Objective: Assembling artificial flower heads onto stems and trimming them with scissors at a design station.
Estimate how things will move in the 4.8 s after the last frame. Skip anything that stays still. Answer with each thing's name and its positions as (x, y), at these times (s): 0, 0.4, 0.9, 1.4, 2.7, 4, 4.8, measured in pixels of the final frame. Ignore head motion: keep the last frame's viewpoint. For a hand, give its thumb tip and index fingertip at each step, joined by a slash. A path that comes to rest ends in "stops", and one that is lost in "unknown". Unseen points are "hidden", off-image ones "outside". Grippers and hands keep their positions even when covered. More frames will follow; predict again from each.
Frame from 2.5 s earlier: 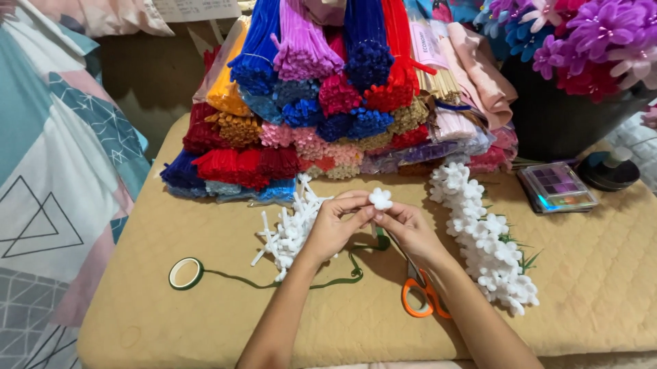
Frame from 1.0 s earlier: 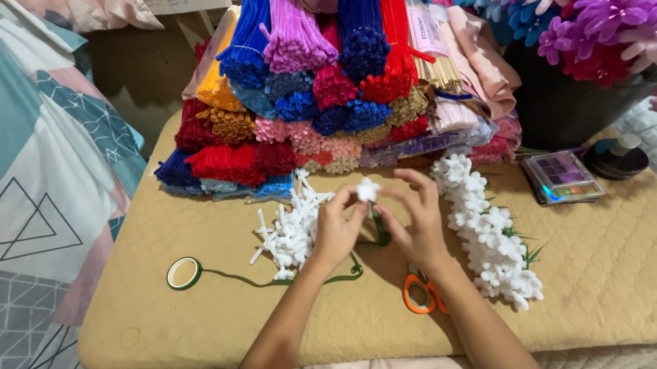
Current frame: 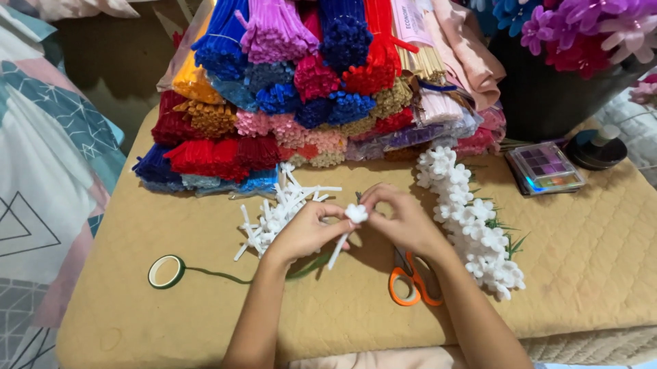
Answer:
small white pipe-cleaner flower: (355, 213) (267, 220) (274, 233) (355, 209) (379, 250) (367, 273) (318, 175)
green floral tape: (306, 270) (330, 221) (328, 238) (239, 271) (242, 271) (388, 223) (341, 278)
left hand: (357, 223)/(360, 225) (276, 225)/(278, 234) (280, 244)/(280, 250) (356, 223)/(359, 223) (366, 260)/(372, 258) (359, 281)/(360, 282) (322, 189)/(324, 179)
right hand: (365, 218)/(363, 214) (379, 229)/(378, 229) (397, 184)/(395, 176) (344, 235)/(350, 230) (367, 197)/(356, 197) (437, 165)/(424, 155) (431, 175)/(436, 154)

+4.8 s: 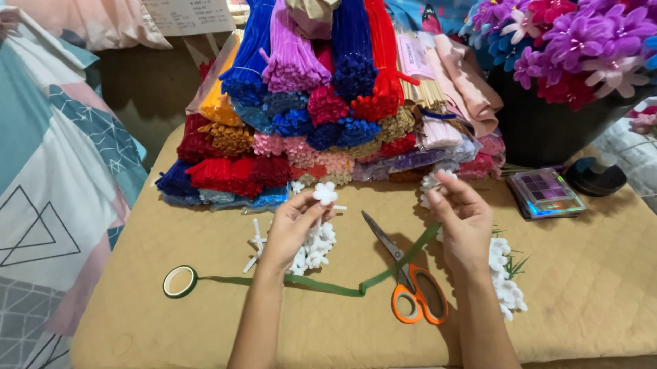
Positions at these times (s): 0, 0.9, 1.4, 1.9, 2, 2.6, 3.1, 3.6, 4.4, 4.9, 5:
small white pipe-cleaner flower: (325, 193) (386, 213) (386, 210) (373, 201) (373, 202) (387, 205) (383, 208) stops
left hand: (328, 205)/(331, 196) (368, 224)/(365, 203) (370, 224)/(378, 216) (356, 213)/(360, 210) (356, 212)/(357, 209) (372, 221)/(378, 214) (366, 218)/(370, 214) (373, 226)/(377, 232) (370, 222)/(372, 219) (375, 223)/(377, 226) (376, 224)/(378, 227)
right hand: (430, 195)/(436, 176) (370, 230)/(383, 193) (373, 226)/(380, 194) (372, 220)/(374, 217) (371, 221)/(373, 217) (374, 215)/(375, 215) (370, 217)/(372, 212) (379, 220)/(374, 220) (371, 215)/(372, 213) (374, 218)/(370, 217) (374, 218)/(368, 218)

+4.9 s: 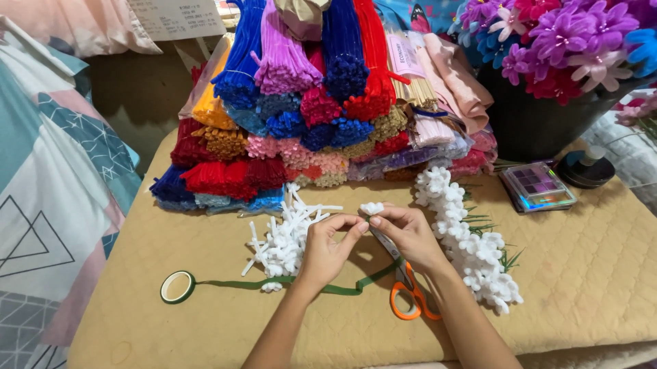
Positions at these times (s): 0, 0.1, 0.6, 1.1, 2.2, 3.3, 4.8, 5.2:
left hand: (367, 223)/(369, 226) (368, 223)/(370, 227) (363, 226)/(364, 222) (371, 231)/(369, 223) (371, 229)/(374, 224) (373, 227)/(372, 216) (363, 232)/(365, 231) (368, 238)/(367, 237)
right hand: (366, 218)/(362, 217) (366, 218)/(360, 218) (367, 214)/(367, 220) (368, 214)/(371, 218) (366, 214)/(371, 217) (369, 220)/(378, 181) (359, 227)/(372, 185) (361, 232)/(373, 196)

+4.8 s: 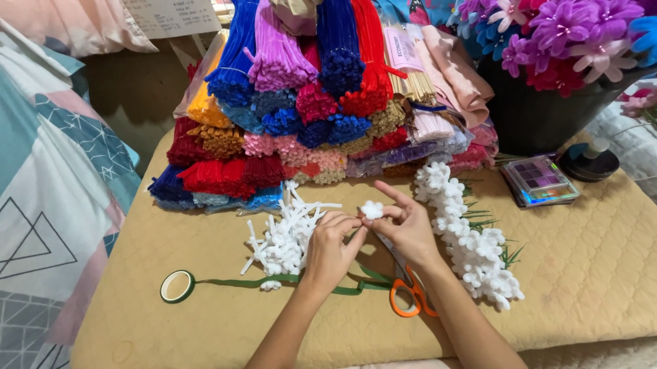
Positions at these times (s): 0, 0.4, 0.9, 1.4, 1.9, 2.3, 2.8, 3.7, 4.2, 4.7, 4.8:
small white pipe-cleaner flower: (372, 210) (374, 215) (377, 215) (379, 211) (383, 210) (381, 201) (375, 200) (387, 195) (384, 191) stops
left hand: (362, 230)/(365, 229) (367, 236)/(367, 235) (370, 237)/(368, 238) (370, 236)/(369, 236) (371, 240)/(373, 239) (368, 236)/(366, 235) (369, 235)/(370, 233) (376, 243)/(374, 241) stops
right hand: (358, 226)/(371, 182) (361, 231)/(373, 194) (365, 228)/(371, 222) (363, 226)/(371, 224) (362, 225)/(369, 220) (366, 219)/(367, 219) (366, 219)/(364, 214) (370, 221)/(379, 223) (370, 221)/(368, 216) stops

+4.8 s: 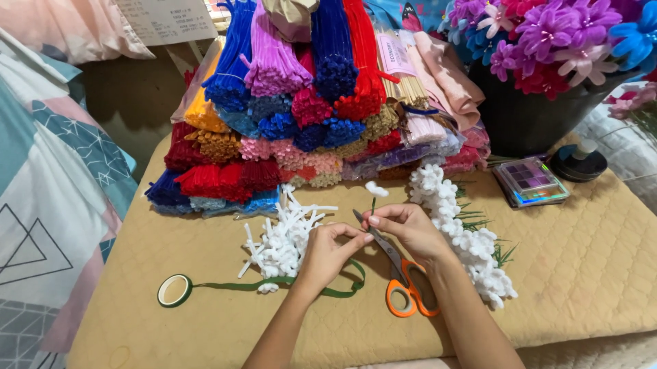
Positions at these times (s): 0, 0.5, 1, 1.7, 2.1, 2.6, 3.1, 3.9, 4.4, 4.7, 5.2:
small white pipe-cleaner flower: (377, 190) (376, 185) (373, 189) (296, 182) (279, 205) (264, 222) (270, 225) (272, 226) (291, 188) (329, 199) (361, 189)
green floral tape: (339, 294) (338, 293) (341, 295) (327, 284) (321, 278) (317, 276) (322, 276) (324, 269) (324, 269) (324, 269) (248, 284)
orange-handled scissors: (400, 271) (400, 271) (400, 271) (394, 266) (389, 267) (347, 304) (332, 277) (339, 270) (375, 243) (370, 248) (370, 248)
left hand: (371, 239)/(369, 239) (372, 238)/(371, 234) (371, 244)/(369, 242) (350, 214)/(353, 215) (331, 206)/(332, 202) (321, 199)/(320, 194) (329, 205)/(326, 198) (332, 206)/(330, 200) (340, 201)/(330, 182) (369, 241)/(349, 229) (350, 242)/(329, 189)
right hand: (366, 220)/(366, 218) (363, 219)/(362, 216) (359, 226)/(367, 221) (399, 287)/(411, 289) (397, 285)/(415, 291) (356, 319)/(346, 326) (337, 307)/(336, 294) (338, 293)/(347, 287) (390, 264)/(395, 274) (354, 223)/(350, 211) (349, 224)/(347, 218)

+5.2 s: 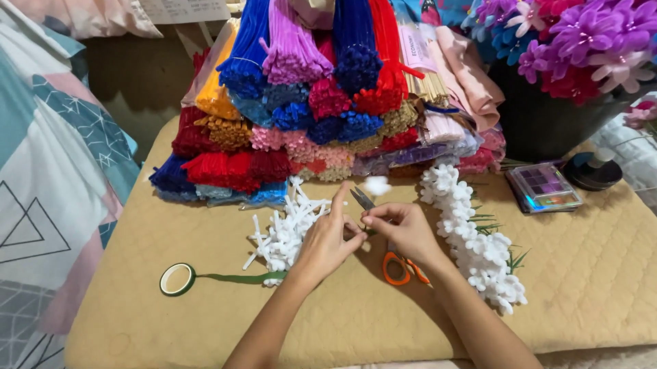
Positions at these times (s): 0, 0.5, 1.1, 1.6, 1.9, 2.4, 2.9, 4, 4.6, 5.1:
small white pipe-cleaner flower: (377, 187) (379, 176) (398, 178) (406, 176) (411, 176) (472, 175) (481, 211) hidden hidden hidden
small white pipe-cleaner flower: hidden hidden hidden hidden hidden hidden hidden (333, 223) (362, 213) (344, 192)
left hand: (364, 241)/(344, 185) (366, 237)/(357, 193) (366, 233)/(365, 201) (370, 228)/(370, 207) (369, 226)/(373, 221) (355, 216)/(360, 211) (356, 210)/(353, 201) (313, 191)/(313, 181) (359, 220)/(364, 215) (350, 201)/(359, 196)
right hand: (362, 222)/(360, 216) (366, 214)/(369, 211) (369, 211)/(370, 211) (371, 206)/(368, 206) (376, 201)/(381, 210) (416, 200)/(430, 205) (489, 224)/(495, 220) (343, 226)/(344, 221) (372, 208)/(369, 194) (354, 219)/(350, 212)

